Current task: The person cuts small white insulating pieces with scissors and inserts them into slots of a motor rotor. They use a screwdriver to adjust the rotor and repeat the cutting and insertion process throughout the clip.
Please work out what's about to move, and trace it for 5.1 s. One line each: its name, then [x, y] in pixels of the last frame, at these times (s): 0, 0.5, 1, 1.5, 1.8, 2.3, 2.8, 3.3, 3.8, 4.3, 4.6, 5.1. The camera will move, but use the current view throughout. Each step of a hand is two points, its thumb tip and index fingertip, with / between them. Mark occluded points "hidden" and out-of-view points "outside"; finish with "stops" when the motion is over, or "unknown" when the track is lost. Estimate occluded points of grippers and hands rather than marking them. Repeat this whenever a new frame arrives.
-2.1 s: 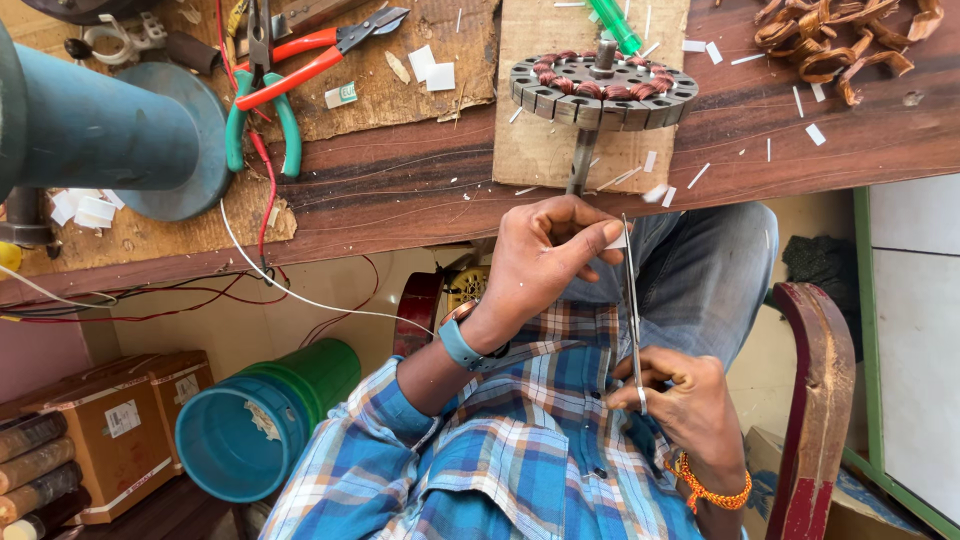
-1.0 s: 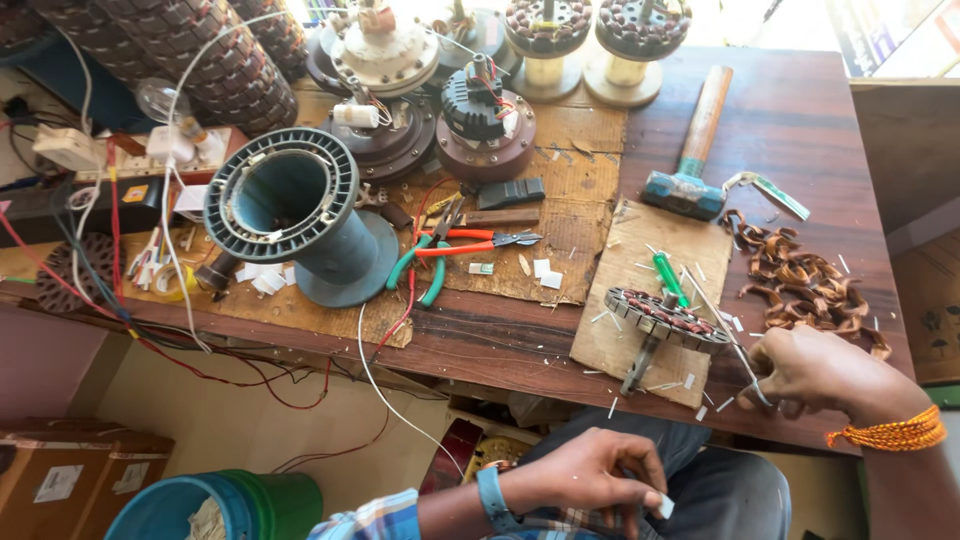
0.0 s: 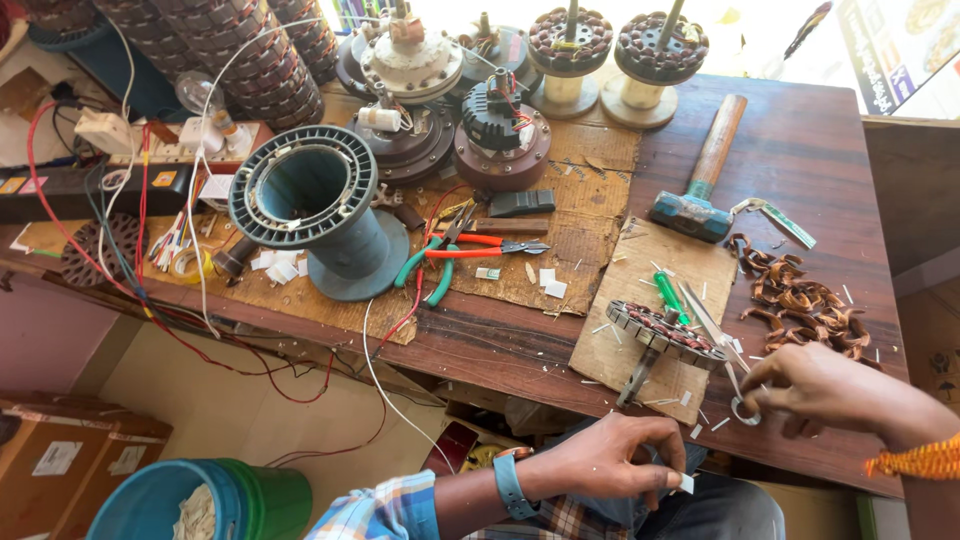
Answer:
small white insulating piece: [686, 483] [685, 429] [686, 444] [693, 440] [699, 439] [702, 428] [721, 440] [673, 420] [660, 412] [639, 399] [637, 403] [624, 406]
left hand: [671, 482]/[668, 473] [671, 428]/[670, 422] [675, 443]/[680, 437] [689, 436]/[690, 433] [689, 439]/[684, 433] [700, 431]/[695, 421] [711, 446]/[711, 427] [661, 423]/[667, 414] [652, 413]/[657, 408] [626, 398]/[631, 394] [625, 403]/[631, 396] [619, 406]/[618, 403]
right hand: [751, 398]/[751, 397] [685, 442]/[694, 431] [687, 452]/[700, 438] [698, 448]/[713, 441] [700, 446]/[718, 425] [698, 427]/[694, 421] [731, 440]/[741, 427] [675, 423]/[689, 415] [660, 421]/[674, 415] [648, 409]/[654, 398] [646, 409]/[645, 398] [632, 414]/[641, 396]

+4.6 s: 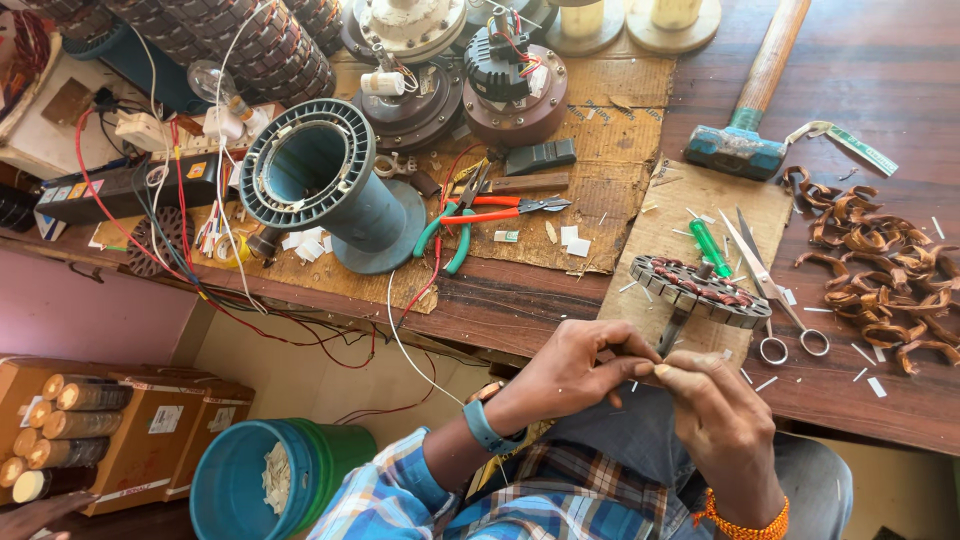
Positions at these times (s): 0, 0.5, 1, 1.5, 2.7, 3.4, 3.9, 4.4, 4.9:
small white insulating piece: [658, 368] [643, 371] [641, 364] [647, 364] [655, 403] [739, 426] [773, 351] [724, 307] [738, 297]
left hand: [645, 368]/[653, 360] [638, 372]/[638, 368] [632, 366]/[630, 358] [637, 362]/[634, 356] [636, 411]/[644, 410] [705, 325]/[758, 297] [704, 305]/[712, 262] [715, 296]/[743, 254] [717, 285]/[728, 253]
right hand: [669, 374]/[666, 363] [651, 380]/[659, 361] [648, 362]/[657, 350] [648, 372]/[663, 358] [653, 418]/[651, 421] [754, 434]/[741, 408] [781, 342]/[798, 352] [735, 299]/[753, 308] [749, 289]/[766, 289]

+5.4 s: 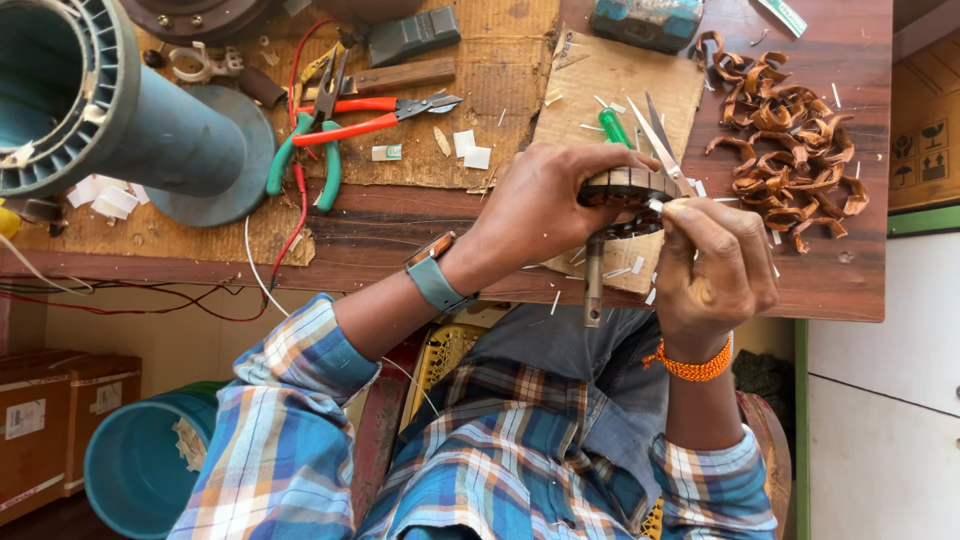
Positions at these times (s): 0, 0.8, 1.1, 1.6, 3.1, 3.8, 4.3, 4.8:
slotted motor rotor with shaft: [622, 198] [613, 210] [610, 206] [619, 223] [642, 224] [619, 211] [593, 227] [586, 248]
small white insulating piece: [655, 206] [640, 220] [636, 219] [637, 232] [648, 232] hidden hidden hidden
left hand: [640, 212]/[656, 166] [629, 227]/[656, 185] [618, 228]/[635, 185] [614, 240]/[645, 197] [642, 243]/[628, 208] [597, 246]/[613, 212] [589, 257]/[581, 197] [592, 267]/[580, 226]
right hand: [664, 204]/[677, 202] [652, 224]/[661, 221] [648, 221]/[660, 218] [653, 246]/[661, 230] [657, 238]/[664, 234] [609, 239]/[641, 220] [595, 244]/[623, 205] [594, 269]/[618, 223]

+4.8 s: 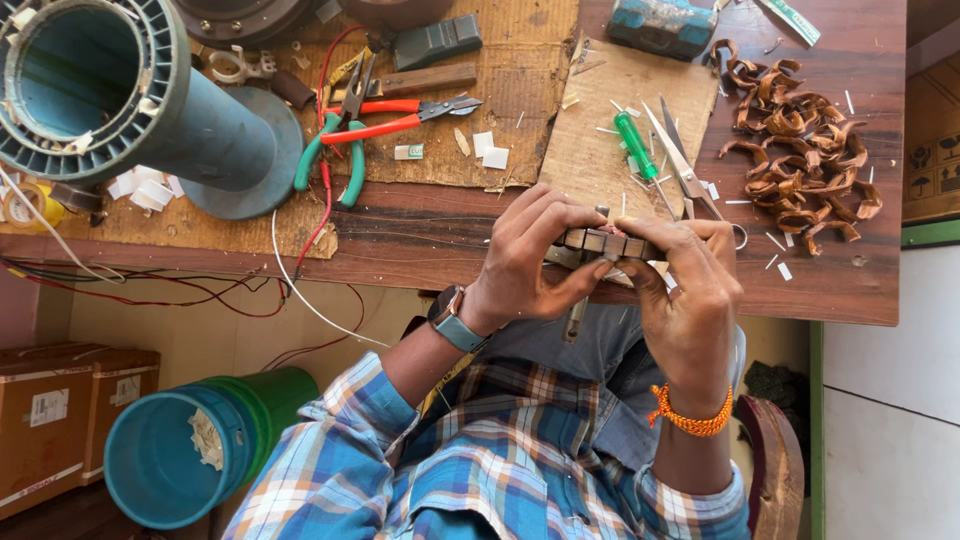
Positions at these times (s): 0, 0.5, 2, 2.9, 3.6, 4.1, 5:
slotted motor rotor with shaft: [600, 245] [602, 254] [585, 257] [600, 228] [607, 231] [604, 232] [611, 225]
green-handled screwdriver: [636, 147] [636, 147] [636, 147] [725, 153] [772, 311] [724, 330] [767, 276]
left hand: [607, 259]/[596, 218] [604, 270]/[593, 229] [585, 287]/[572, 254] [579, 268]/[596, 215] [575, 278]/[613, 228] [587, 270]/[639, 232] [579, 259]/[644, 222]
right hand: [609, 261]/[632, 216] [608, 268]/[642, 207] [589, 285]/[605, 248] [685, 175]/[712, 134] [732, 290]/[796, 287] [668, 301]/[713, 300] [712, 252]/[747, 239]

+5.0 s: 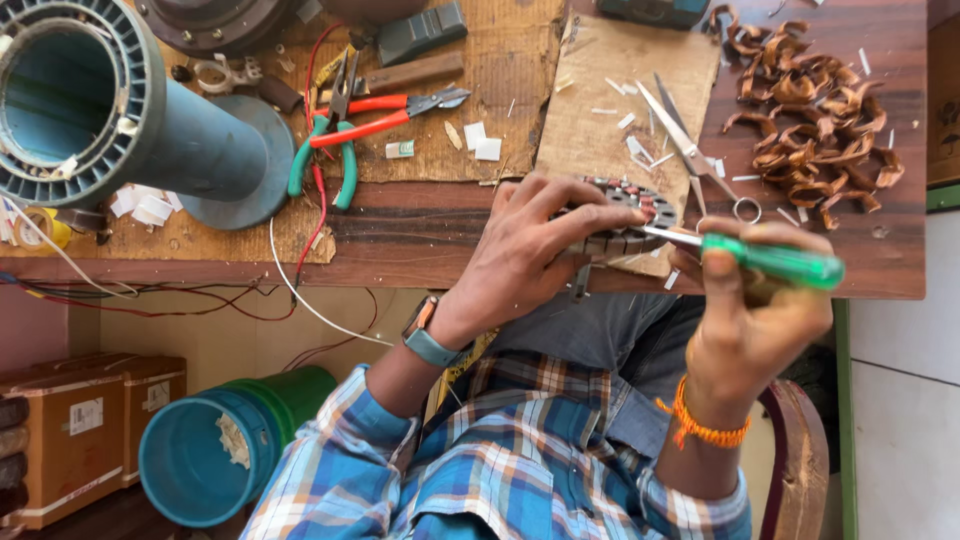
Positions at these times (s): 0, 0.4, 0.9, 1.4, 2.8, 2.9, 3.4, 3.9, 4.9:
metal scissors: [693, 156] [693, 156] [693, 156] [693, 156] [693, 156] [693, 156] [693, 156] [693, 156] [709, 188]
slotted motor rotor with shaft: [606, 214] [624, 198] [643, 174] [636, 158] [642, 159] [640, 159] [630, 149] [628, 162] [628, 164]
green-handled screwdriver: [771, 261] [852, 265] [823, 247] [818, 184] [786, 143] [771, 164] [779, 210] [715, 129] [715, 129]
small white insulating piece: [487, 148] [487, 148] [487, 148] [487, 148] [487, 148] [487, 148] [487, 148] [487, 148] [470, 160]
left hand: [575, 252]/[638, 210] [602, 221]/[630, 171] [613, 197]/[645, 153] [616, 177]/[660, 126] [627, 165]/[659, 125] [624, 165]/[656, 125] [627, 170]/[634, 125] [613, 175]/[648, 136] [470, 168]/[466, 163]
right hand: [711, 239]/[750, 222] [796, 249]/[827, 225] [759, 231]/[814, 208] [749, 178]/[798, 155] [711, 157]/[751, 123] [698, 170]/[735, 142] [718, 187]/[754, 168] [731, 126]/[717, 113] [715, 237]/[751, 200]

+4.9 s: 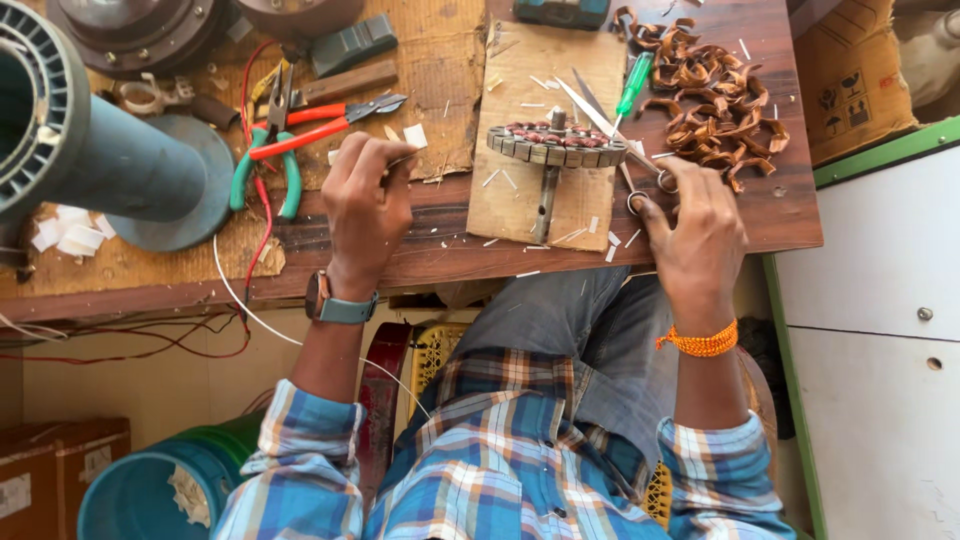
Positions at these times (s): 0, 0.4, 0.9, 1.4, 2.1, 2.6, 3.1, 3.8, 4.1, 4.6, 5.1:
metal scissors: [621, 145] [655, 230] [614, 321] [590, 334] [598, 330] [600, 327] [730, 312] [715, 300] [700, 289] [575, 314] [570, 316]
small white insulating piece: [411, 154] [475, 212] [563, 258] [584, 284] [589, 290] [586, 289] [616, 286] [617, 294] [609, 276] [569, 262] [565, 266]
left hand: [411, 157]/[405, 151] [468, 214]/[483, 198] [549, 257]/[559, 235] [585, 270]/[584, 269] [585, 271]/[587, 270] [585, 272]/[583, 273] [603, 278]/[609, 275] [612, 303]/[623, 264] [605, 275]/[617, 253] [568, 250]/[570, 245] [562, 251]/[563, 249]
right hand: [641, 205]/[666, 167] [665, 292]/[697, 228] [619, 391]/[626, 332] [572, 421]/[556, 363] [577, 403]/[570, 378] [584, 402]/[576, 367] [630, 311]/[651, 282] [627, 290]/[652, 284] [620, 305]/[630, 279] [559, 400]/[537, 341] [551, 396]/[535, 341]

